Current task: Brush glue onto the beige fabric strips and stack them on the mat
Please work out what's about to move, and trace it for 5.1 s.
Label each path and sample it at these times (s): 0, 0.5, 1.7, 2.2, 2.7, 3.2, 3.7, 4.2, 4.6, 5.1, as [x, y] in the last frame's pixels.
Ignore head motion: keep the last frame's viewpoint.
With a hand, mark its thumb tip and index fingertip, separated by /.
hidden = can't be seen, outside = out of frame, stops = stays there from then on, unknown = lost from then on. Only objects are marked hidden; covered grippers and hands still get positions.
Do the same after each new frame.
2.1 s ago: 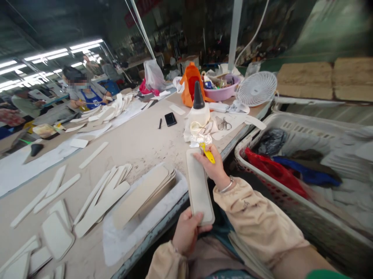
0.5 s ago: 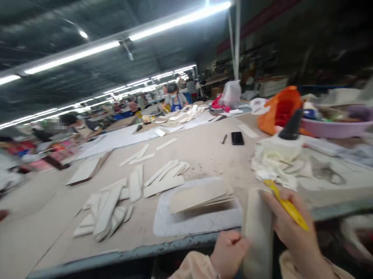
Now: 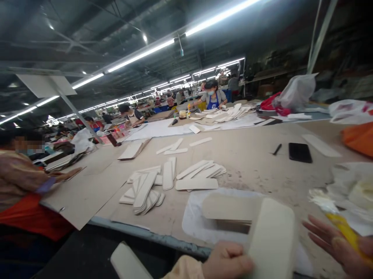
yellow glue brush: hidden [342, 233] [275, 217] [230, 202] [236, 206] [242, 210] [257, 204] [306, 208] [238, 225] [259, 213]
beige strip with white insert: [272, 244] [164, 170] [165, 173] stops
left hand: [250, 261]/[243, 271] [164, 163]/[165, 166] [213, 218]/[209, 194] [211, 215]/[205, 190] [210, 214]/[207, 193] [211, 214]/[207, 193] [210, 214]/[207, 194] [211, 214]/[208, 194] [211, 215]/[206, 192] [211, 215]/[206, 191]

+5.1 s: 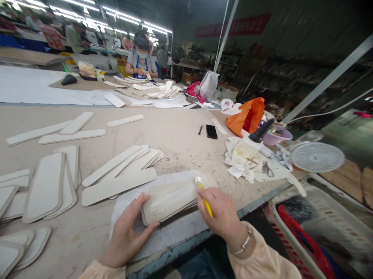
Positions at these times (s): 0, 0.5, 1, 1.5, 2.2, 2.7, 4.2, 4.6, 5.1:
yellow glue brush: [203, 197] [184, 208] [187, 209] [184, 213] [209, 199] [213, 191] [203, 210] [189, 215] [187, 211]
right hand: [202, 198]/[198, 197] [182, 208]/[178, 210] [186, 208]/[181, 208] [186, 209]/[182, 212] [201, 197]/[197, 200] [210, 190]/[206, 191] [203, 210]/[196, 205] [189, 217]/[182, 211] [183, 216]/[177, 213]

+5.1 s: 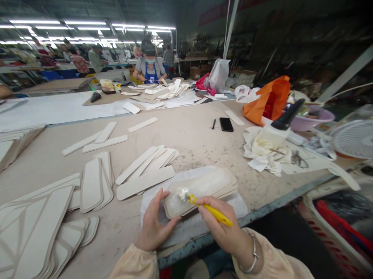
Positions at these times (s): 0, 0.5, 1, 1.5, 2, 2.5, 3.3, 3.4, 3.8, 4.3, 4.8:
yellow glue brush: [205, 205] [249, 190] [249, 194] [278, 189] [277, 184] [257, 195] [236, 169] [234, 169] [230, 170] [238, 169] [234, 170]
white rounded strip: [146, 182] [146, 182] [146, 182] [151, 178] [138, 183] [213, 232] [196, 190] [196, 190] [195, 192] [193, 193] [191, 192]
left hand: [175, 214]/[161, 189] [173, 213]/[163, 190] [174, 215]/[165, 193] [151, 191]/[145, 178] [146, 180]/[147, 181] [214, 231]/[211, 237] [174, 203]/[164, 194] [174, 203]/[164, 194] [174, 203]/[168, 197] [173, 202]/[166, 198] [175, 203]/[167, 202]
right hand: [201, 209]/[195, 207] [244, 189]/[239, 188] [243, 195]/[238, 191] [274, 188]/[268, 184] [272, 188]/[268, 180] [247, 202]/[256, 201] [227, 171]/[232, 173] [225, 171]/[230, 173] [223, 173]/[226, 174] [232, 174]/[233, 171] [227, 178]/[230, 173]

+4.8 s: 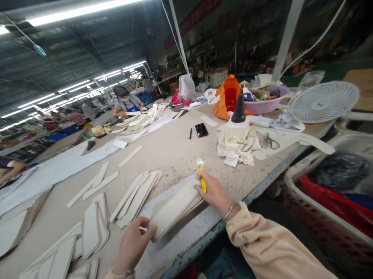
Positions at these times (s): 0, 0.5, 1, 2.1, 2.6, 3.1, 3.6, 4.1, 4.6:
yellow glue brush: [202, 177] [212, 168] [235, 164] [224, 166] [225, 197] [243, 176] [253, 174] [276, 180] [270, 174]
white rounded strip: [174, 209] [176, 210] [229, 214] [238, 213] [241, 208] [247, 217] [248, 220] [255, 214] [260, 219]
beige fabric strip: [173, 208] [174, 209] [224, 213] [235, 214] [237, 208] [242, 216] [244, 218] [247, 211] [252, 217]
left hand: [154, 225]/[149, 227] [157, 233]/[157, 229] [228, 248]/[226, 239] [244, 241]/[239, 240] [247, 237]/[243, 236] [248, 240]/[249, 238] [248, 227]/[249, 223] [248, 228]/[244, 226] [254, 232]/[248, 229]
right hand: [198, 186]/[199, 181] [203, 178]/[211, 173] [224, 172]/[232, 168] [220, 176]/[221, 171] [222, 204]/[222, 199] [236, 184]/[238, 180] [243, 181]/[249, 177] [266, 180]/[274, 181] [259, 177]/[270, 177]

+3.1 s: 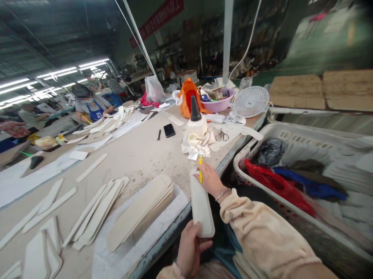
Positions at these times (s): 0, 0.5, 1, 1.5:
yellow glue brush: [200, 168] [205, 165] [211, 167] [209, 163]
left hand: [200, 222]/[204, 220] [198, 211]/[202, 207] [194, 211]/[195, 211] [200, 214]/[199, 212]
right hand: [195, 176]/[196, 173] [198, 173]/[202, 168] [203, 169]/[211, 169] [200, 167]/[210, 166]

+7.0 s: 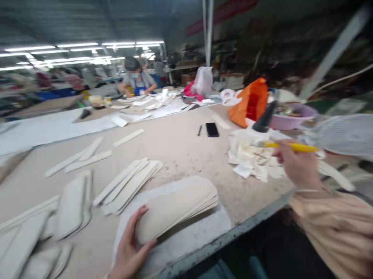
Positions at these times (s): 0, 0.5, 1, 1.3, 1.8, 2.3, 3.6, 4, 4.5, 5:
yellow glue brush: [286, 146] [182, 216] [168, 219] [198, 201] [211, 200] [177, 223] [180, 219] [208, 198] [218, 192] [219, 193]
right hand: [279, 141]/[271, 143] [180, 212]/[180, 212] [166, 217]/[166, 219] [195, 198]/[196, 200] [207, 198]/[206, 197] [175, 219]/[176, 223] [176, 221]/[173, 218] [206, 197]/[205, 195] [215, 191]/[213, 190] [216, 193]/[214, 190]

